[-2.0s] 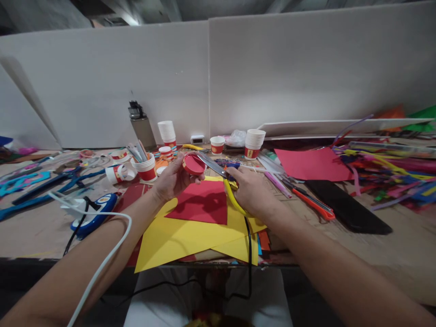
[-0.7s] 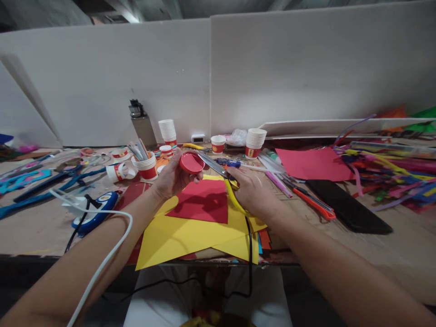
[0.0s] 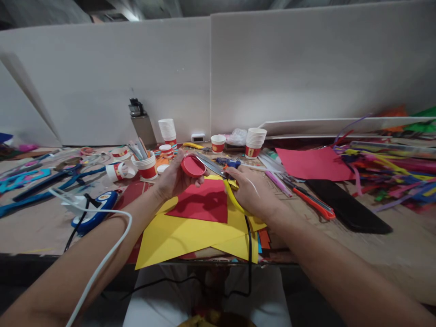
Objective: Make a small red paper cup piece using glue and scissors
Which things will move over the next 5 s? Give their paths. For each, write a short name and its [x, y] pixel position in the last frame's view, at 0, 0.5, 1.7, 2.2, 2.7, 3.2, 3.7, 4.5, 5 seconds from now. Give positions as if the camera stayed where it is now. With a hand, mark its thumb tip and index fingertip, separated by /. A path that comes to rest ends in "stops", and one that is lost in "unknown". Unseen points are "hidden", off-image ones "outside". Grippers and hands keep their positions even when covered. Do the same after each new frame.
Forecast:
small red paper cup piece: [193, 167] [190, 166] [199, 160] [199, 164] [201, 163] [205, 181] [207, 185] [205, 188] [205, 188]
large scissors with yellow and red handles: [224, 176] [224, 177] [234, 166] [238, 165] [234, 164] [237, 158] [237, 160] [237, 155] [238, 159]
left hand: [181, 145]/[201, 161] [180, 144]/[200, 163] [198, 167]/[200, 149] [204, 175]/[199, 147] [196, 160]/[201, 156] [208, 184]/[213, 168] [214, 184]/[215, 177] [233, 225]/[232, 231] [206, 179]/[206, 177]
right hand: [231, 182]/[223, 170] [230, 183]/[222, 171] [232, 175]/[230, 161] [255, 177]/[237, 154] [244, 174]/[234, 156] [245, 171]/[240, 152] [243, 172]/[240, 154] [239, 171]/[239, 152] unknown

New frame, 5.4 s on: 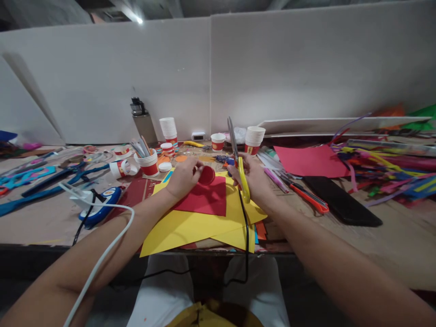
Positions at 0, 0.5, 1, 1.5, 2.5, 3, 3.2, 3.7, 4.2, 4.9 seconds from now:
small red paper cup piece: [207, 175] [214, 173] [219, 172] [216, 169] [190, 152] [191, 152] stops
large scissors with yellow and red handles: [238, 159] [227, 165] [231, 163] [231, 161] [224, 176] [222, 178] stops
left hand: [202, 169]/[203, 169] [209, 171]/[210, 165] [218, 177]/[218, 171] [213, 174]/[207, 168] [193, 153]/[195, 145] [193, 157]/[200, 146] stops
right hand: [228, 167]/[231, 157] [221, 180]/[223, 162] [227, 178]/[226, 161] [223, 175]/[227, 157] [219, 184]/[218, 184] unknown

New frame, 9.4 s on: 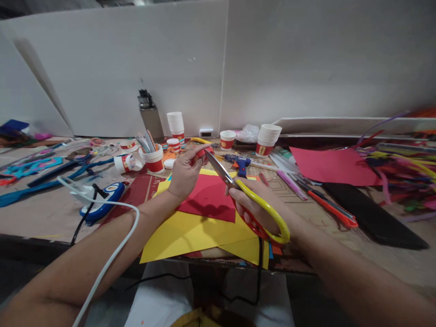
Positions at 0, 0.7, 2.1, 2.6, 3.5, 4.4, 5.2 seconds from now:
large scissors with yellow and red handles: [231, 182] [231, 182] [231, 183] [231, 182] [231, 182] [230, 181] [240, 173]
right hand: [228, 189]/[234, 198] [228, 190]/[235, 199] [229, 190]/[233, 198] [229, 190]/[236, 199] [229, 189]/[236, 201] [229, 190]/[238, 201] [240, 183]/[234, 170]

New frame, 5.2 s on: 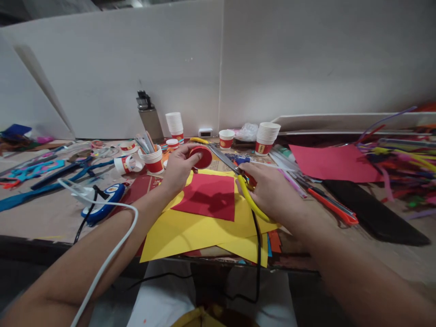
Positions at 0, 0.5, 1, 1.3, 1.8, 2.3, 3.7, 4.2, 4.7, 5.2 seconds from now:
small red paper cup piece: [201, 157] [201, 160] [200, 151] [202, 155] [201, 160] [202, 163] [205, 176] [210, 180] [205, 172] [203, 167]
large scissors with yellow and red handles: [238, 172] [242, 171] [237, 178] [239, 179] [242, 173] [241, 174] [240, 183] [246, 189] [242, 181] [239, 175]
left hand: [202, 154]/[202, 147] [201, 157]/[204, 151] [200, 151]/[199, 145] [201, 155]/[205, 146] [204, 157]/[206, 151] [205, 158]/[207, 157] [211, 169]/[210, 174] [214, 171]/[214, 175] [208, 164]/[210, 167] [205, 160]/[207, 161]
right hand: [238, 182]/[232, 169] [245, 179]/[239, 166] [234, 186]/[233, 191] [233, 186]/[231, 187] [242, 181]/[238, 169] [244, 182]/[238, 168] [249, 188]/[239, 181] [251, 193]/[244, 190] [249, 185]/[240, 177] [248, 180]/[239, 171]

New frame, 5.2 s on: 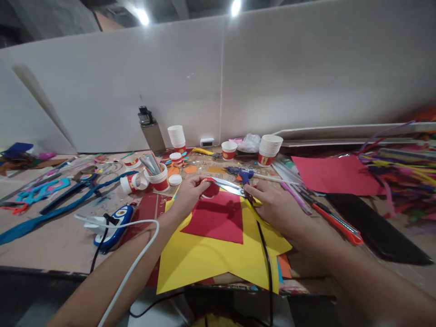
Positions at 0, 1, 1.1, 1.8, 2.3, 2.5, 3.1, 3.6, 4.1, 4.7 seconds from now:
left hand: [211, 182]/[212, 182] [216, 185]/[215, 186] [216, 185]/[215, 186] [216, 187]/[214, 185] [217, 188]/[215, 188] [217, 188]/[216, 187] [217, 188]/[216, 187] [217, 188]/[215, 188] [213, 181]/[212, 182] [214, 182]/[211, 180]
right hand: [254, 200]/[243, 190] [256, 205]/[244, 195] [256, 205]/[243, 195] [257, 206]/[245, 197] [257, 204]/[245, 196] [257, 203]/[244, 194] [255, 207]/[243, 197] [256, 208]/[244, 199] [258, 200]/[247, 190] [259, 203]/[247, 191]

